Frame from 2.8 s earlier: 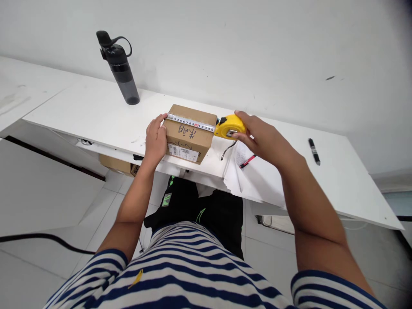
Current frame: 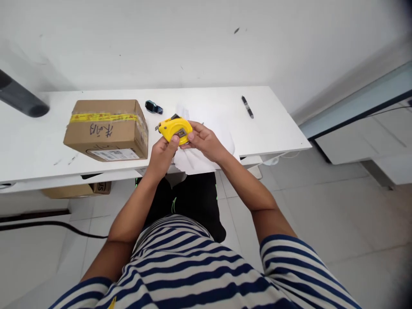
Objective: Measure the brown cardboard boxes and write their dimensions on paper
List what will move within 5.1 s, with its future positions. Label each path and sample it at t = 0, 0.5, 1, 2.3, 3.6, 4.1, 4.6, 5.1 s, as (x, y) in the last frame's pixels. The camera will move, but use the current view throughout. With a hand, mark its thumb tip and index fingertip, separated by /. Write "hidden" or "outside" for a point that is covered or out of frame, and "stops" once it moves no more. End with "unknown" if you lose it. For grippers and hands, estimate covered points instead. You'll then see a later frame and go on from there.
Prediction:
yellow tape measure: (176, 130) (184, 145) (186, 159) (180, 165) (180, 166) (173, 167) (63, 129) (75, 125)
brown cardboard box with yellow tape: (107, 130) (107, 130) (107, 130) (107, 130) (107, 130) (107, 130) (107, 130) (123, 149)
red and black pen: (196, 126) (196, 119) (212, 137) (208, 140) (209, 139) (200, 137) (172, 143) (172, 143)
left hand: (177, 136)/(181, 135) (182, 144)/(182, 144) (187, 160)/(190, 149) (180, 167)/(183, 154) (180, 167)/(182, 155) (175, 169)/(175, 162) (36, 172)/(20, 130) (82, 146)/(72, 130)
right hand: (188, 135)/(179, 125) (201, 124)/(199, 124) (199, 125)/(194, 141) (190, 139)/(201, 147) (193, 139)/(203, 146) (197, 131)/(196, 125) (52, 154)/(70, 110) (77, 137)/(68, 117)

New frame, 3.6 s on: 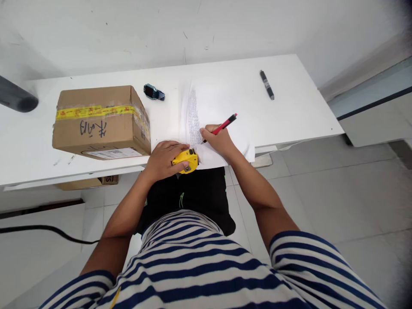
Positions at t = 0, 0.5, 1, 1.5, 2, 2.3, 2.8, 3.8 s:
yellow tape measure: (186, 160) (179, 164) (26, 140) (57, 124) (144, 119) (144, 114) (43, 120) (102, 109)
brown cardboard box with yellow tape: (102, 122) (102, 122) (102, 122) (122, 145) (111, 140) (114, 139) (133, 142) (126, 136)
red and black pen: (220, 128) (207, 125) (183, 132) stops
left hand: (187, 162)/(188, 148) (181, 167)/(181, 158) (1, 204)/outside (72, 147)/(57, 129) (69, 144)/(62, 129) (66, 141)/(60, 127) (91, 142)/(56, 136) (86, 124)/(63, 117)
right hand: (201, 129)/(213, 138) (204, 119)/(203, 111) (16, 179)/(32, 111) (62, 139)/(47, 114) (150, 133)/(141, 109) (146, 127)/(135, 99) (46, 136)/(35, 109) (97, 120)/(93, 99)

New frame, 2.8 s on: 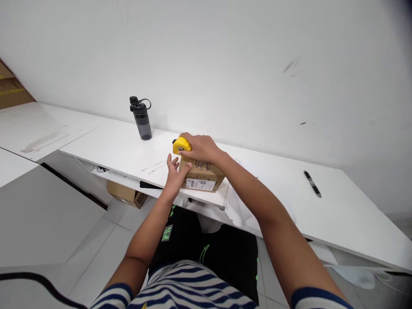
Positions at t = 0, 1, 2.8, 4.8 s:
yellow tape measure: (182, 145) (206, 150) (169, 146) (205, 165)
brown cardboard box with yellow tape: (203, 173) (199, 168) (182, 169) (174, 157)
left hand: (188, 162)/(169, 152) (187, 153)/(180, 146) (169, 158)/(160, 145) (186, 182)/(151, 150)
right hand: (180, 151)/(180, 140) (203, 154)/(203, 145) (171, 152)/(166, 135) (202, 178)/(212, 146)

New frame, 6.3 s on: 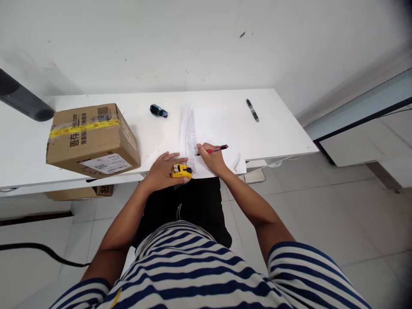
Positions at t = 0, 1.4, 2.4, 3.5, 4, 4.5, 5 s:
yellow tape measure: (182, 172) (180, 173) (180, 171) (98, 163) (131, 118) (135, 112) (109, 177)
red and black pen: (213, 149) (216, 151) (218, 146) hidden (183, 145) stops
left hand: (188, 180)/(188, 160) (187, 182)/(187, 160) (187, 181)/(187, 163) (25, 181)/(20, 195) (61, 139)/(75, 147) (35, 141)/(24, 152) (98, 102)/(85, 110)
right hand: (198, 145)/(207, 156) (201, 145)/(203, 157) (204, 140)/(202, 150) (115, 172)/(105, 149) (133, 131)/(121, 108) (139, 127)/(127, 92) (66, 208)/(76, 171)

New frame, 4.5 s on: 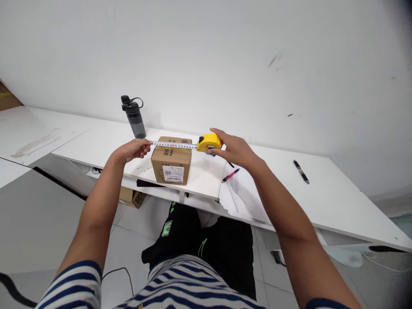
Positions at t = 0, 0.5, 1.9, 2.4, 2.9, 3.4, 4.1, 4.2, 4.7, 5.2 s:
yellow tape measure: (209, 142) (175, 177) (209, 145) (164, 145) (166, 146) (186, 149) (205, 148) (193, 147) (170, 140) (210, 197)
brown cardboard box with yellow tape: (172, 160) (172, 160) (163, 160) (180, 169) (180, 168) (180, 164) (179, 163) (180, 164) (176, 167) (178, 156)
left hand: (154, 144)/(146, 148) (184, 132)/(176, 135) (145, 141)/(147, 150) (165, 163)/(159, 157) (166, 164)/(158, 152) (164, 164)/(161, 154) (163, 162)/(159, 153) (163, 162)/(159, 153) (164, 159)/(153, 151) (209, 208)/(206, 184)
right hand: (210, 151)/(209, 131) (164, 180)/(170, 164) (205, 145)/(208, 138) (166, 151)/(157, 137) (168, 151)/(161, 138) (188, 155)/(180, 144) (205, 154)/(198, 139) (193, 153)/(187, 138) (173, 152)/(170, 131) (216, 210)/(220, 182)

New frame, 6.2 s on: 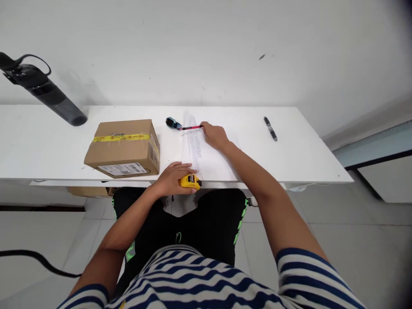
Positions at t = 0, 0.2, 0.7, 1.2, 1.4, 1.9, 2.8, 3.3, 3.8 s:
yellow tape measure: (191, 181) (190, 181) (191, 180) (192, 181) (192, 182) (192, 181) (192, 182) (184, 187) (95, 134)
red and black pen: (192, 128) (218, 153) (215, 151) (216, 150) (216, 151) (217, 150) (216, 150) (196, 142) (196, 142)
left hand: (195, 192)/(198, 176) (196, 191)/(198, 176) (197, 190)/(197, 175) (197, 191)/(198, 175) (197, 191)/(198, 175) (197, 192)/(198, 175) (197, 193)/(199, 177) (191, 204)/(190, 190) (72, 164)/(51, 140)
right hand: (202, 129)/(200, 127) (200, 139)/(201, 143) (198, 149)/(207, 157) (199, 150)/(208, 157) (198, 150)/(208, 157) (199, 150)/(209, 158) (202, 150)/(206, 158) (214, 142)/(225, 126) (84, 155)/(99, 120)

